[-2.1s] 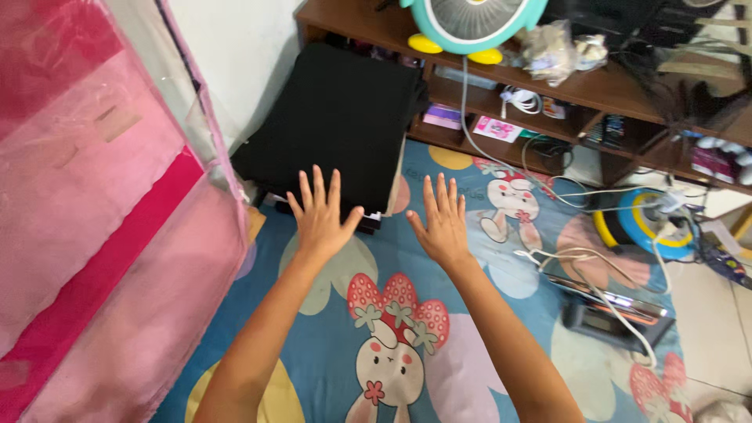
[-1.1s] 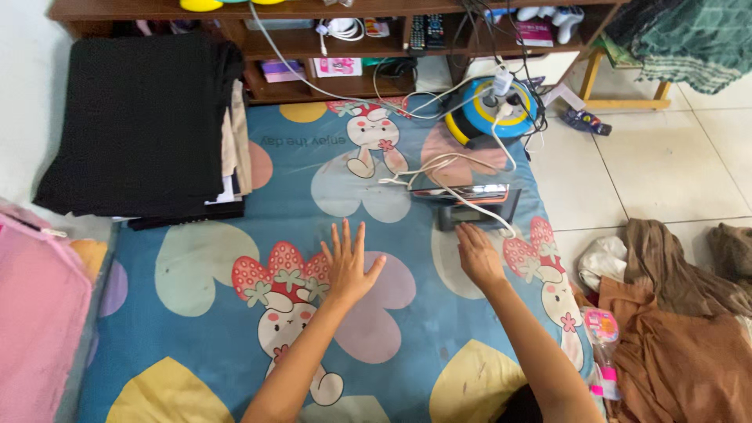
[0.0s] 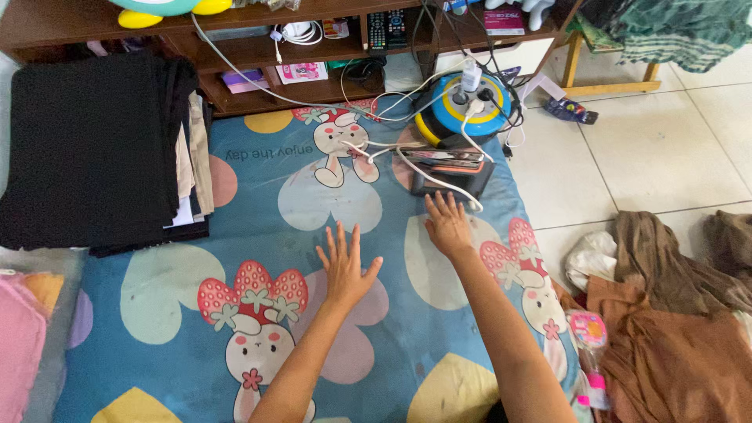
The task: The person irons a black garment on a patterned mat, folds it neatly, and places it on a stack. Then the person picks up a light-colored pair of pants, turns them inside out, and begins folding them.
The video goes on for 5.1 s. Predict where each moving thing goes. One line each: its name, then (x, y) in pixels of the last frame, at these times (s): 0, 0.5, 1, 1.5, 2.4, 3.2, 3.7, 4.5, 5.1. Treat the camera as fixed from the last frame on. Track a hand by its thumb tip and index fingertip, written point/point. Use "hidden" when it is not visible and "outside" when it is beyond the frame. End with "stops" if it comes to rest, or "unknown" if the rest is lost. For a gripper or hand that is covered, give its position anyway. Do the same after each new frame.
rust-brown garment: (676, 362) (676, 362) (676, 362) (676, 362) (581, 341) (562, 355) stops
cream-colored pants: hidden outside outside outside outside (717, 375) outside outside outside
left hand: (381, 259)/(355, 225) (426, 285)/(402, 239) (501, 319)/(497, 269) (584, 359)/(603, 310) (561, 356)/(579, 313) (557, 355)/(575, 313) (569, 364)/(584, 319) outside/(481, 313) (372, 327)/(347, 295)
right hand: (427, 222)/(427, 195) (468, 266)/(479, 231) (583, 321)/(612, 285) (684, 387)/(742, 361) (571, 400)/(576, 373) (627, 363)/(634, 357) outside (696, 342)/(746, 308) (468, 355)/(471, 331)

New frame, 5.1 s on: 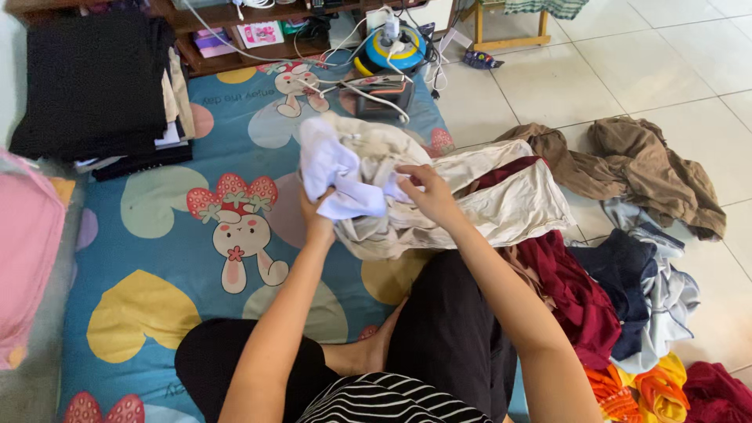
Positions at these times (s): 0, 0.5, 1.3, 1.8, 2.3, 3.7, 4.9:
cream-colored pants: (394, 188) (334, 185) (291, 182) (244, 175) (286, 191) (331, 212) (339, 207)
left hand: (334, 188)/(315, 173) (274, 189)/(220, 169) (274, 220)/(240, 197) (334, 224)/(337, 213) (326, 209)/(311, 180) (311, 172)/(325, 170) (369, 215)/(338, 185)
right hand: (400, 183)/(402, 172) (430, 211)/(436, 185) (479, 174)/(478, 152) (345, 191)/(350, 171) (377, 202)/(367, 185) (398, 182)/(400, 171) (394, 136)/(388, 113)

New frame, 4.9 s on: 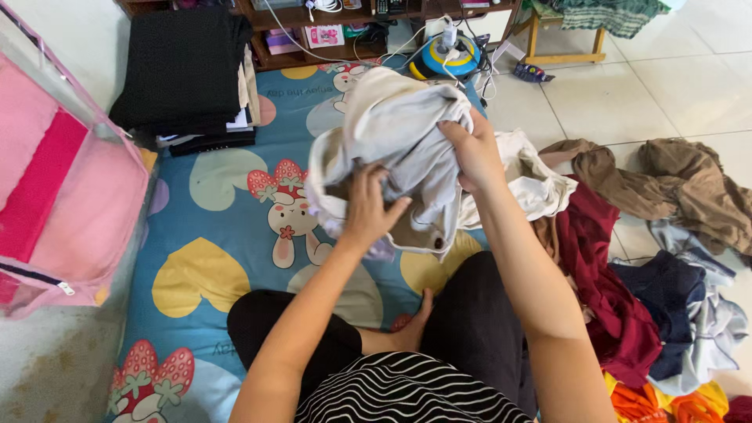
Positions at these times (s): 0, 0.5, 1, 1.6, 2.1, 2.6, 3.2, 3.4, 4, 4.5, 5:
cream-colored pants: (405, 165) (394, 169) (404, 197) (420, 196) (406, 203) (410, 192) (405, 185) (412, 200) (403, 220) (407, 195) (405, 193)
left hand: (409, 199)/(385, 169) (378, 184)/(376, 174) (363, 166)/(376, 161) (387, 182)/(393, 190) (354, 171)/(360, 176) (384, 153)/(379, 144) (364, 124)/(362, 144) (389, 134)/(383, 150) (397, 176)/(399, 182) (360, 185)/(363, 183) (364, 153)/(371, 133)
right hand: (443, 124)/(439, 103) (446, 117)/(440, 89) (453, 144)/(463, 123) (410, 205)/(409, 200) (421, 165)/(420, 170) (443, 137)/(454, 133) (449, 138)/(444, 111) (420, 141)/(416, 142) (417, 209)/(414, 202) (471, 117)/(462, 121) (441, 128)/(434, 134)

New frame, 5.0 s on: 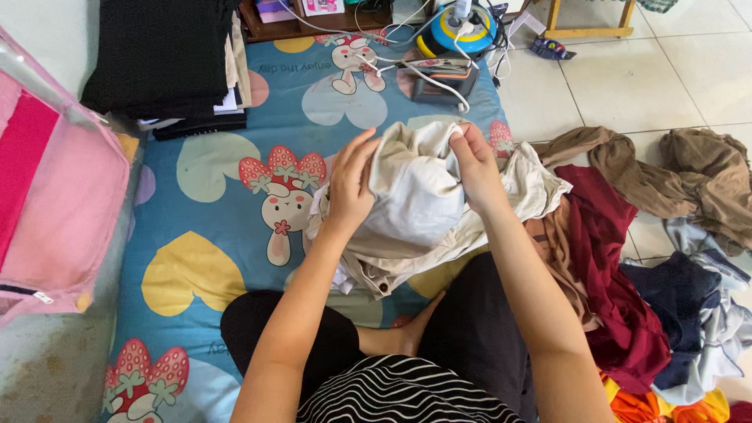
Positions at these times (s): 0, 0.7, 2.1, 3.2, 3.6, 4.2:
cream-colored pants: (414, 206) (418, 206) (404, 211) (363, 200) (367, 194) (376, 198)
left hand: (369, 161)/(376, 139) (426, 215)/(415, 216) (348, 167)/(350, 155) (378, 160)/(366, 148) (342, 141)/(337, 140) (389, 177)/(387, 178)
right hand: (456, 133)/(447, 139) (463, 105)/(459, 111) (415, 213)/(408, 181) (400, 185)/(403, 172) (409, 201)/(422, 187) (396, 192)/(392, 190)

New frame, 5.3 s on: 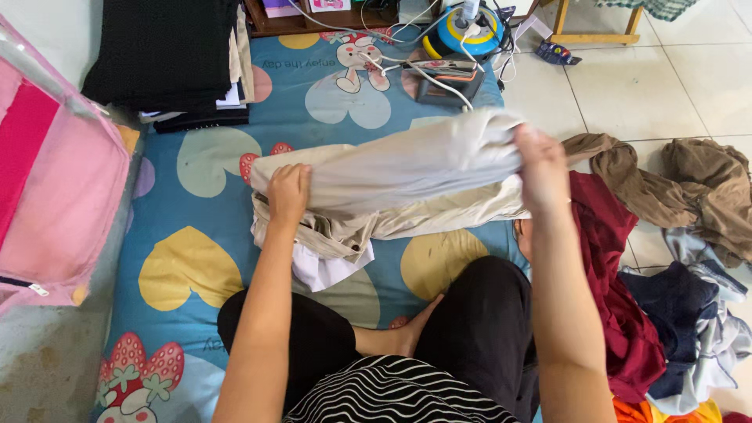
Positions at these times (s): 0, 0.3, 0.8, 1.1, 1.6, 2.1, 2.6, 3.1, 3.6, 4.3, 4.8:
cream-colored pants: (388, 188) (388, 189) (385, 196) (382, 198) (365, 195) (385, 205) (390, 199) (389, 201) (388, 201) (383, 213) (385, 208)
left hand: (311, 166)/(310, 168) (323, 159)/(318, 154) (374, 143)/(364, 151) (373, 156)/(363, 166) (408, 193)/(397, 197) (387, 191)/(387, 178) (353, 182)/(350, 190) (397, 152)/(393, 152) (370, 152)/(373, 162) (368, 164)/(373, 173) (416, 203)/(406, 207)
right hand: (514, 133)/(497, 141) (493, 142)/(482, 139) (431, 196)/(423, 171) (427, 203)/(428, 172) (408, 197)/(415, 195) (398, 212)/(398, 190) (531, 131)/(519, 144) (455, 158)/(450, 165) (457, 157)/(459, 158) (416, 201)/(414, 189) (479, 149)/(479, 140)

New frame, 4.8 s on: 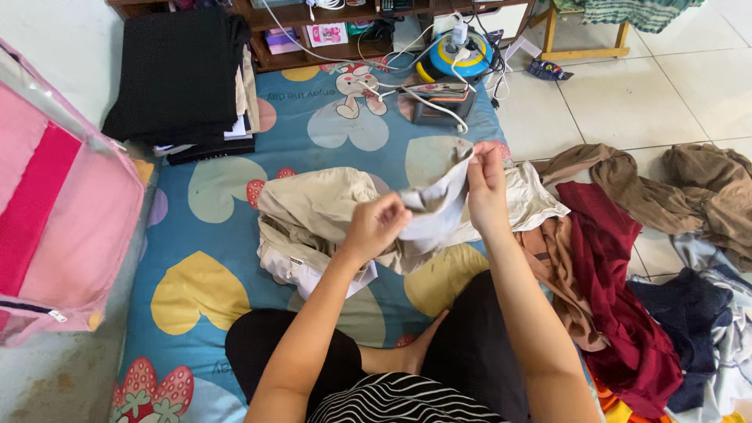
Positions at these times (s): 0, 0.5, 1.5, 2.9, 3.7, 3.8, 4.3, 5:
cream-colored pants: (382, 217) (386, 216) (363, 206) (388, 194) (417, 199) (418, 199) (420, 210) (403, 219)
left hand: (412, 212)/(403, 216) (379, 171)/(375, 170) (329, 216)/(310, 194) (338, 209)/(341, 215) (360, 187)/(366, 191) (363, 197)/(371, 199) (348, 206)/(355, 210) (360, 189)/(353, 167)
right hand: (471, 158)/(470, 149) (488, 165)/(492, 159) (381, 214)/(391, 190) (363, 232)/(359, 213) (385, 215)/(384, 209) (390, 214)/(393, 208) (382, 237)/(383, 232) (423, 175)/(423, 181)

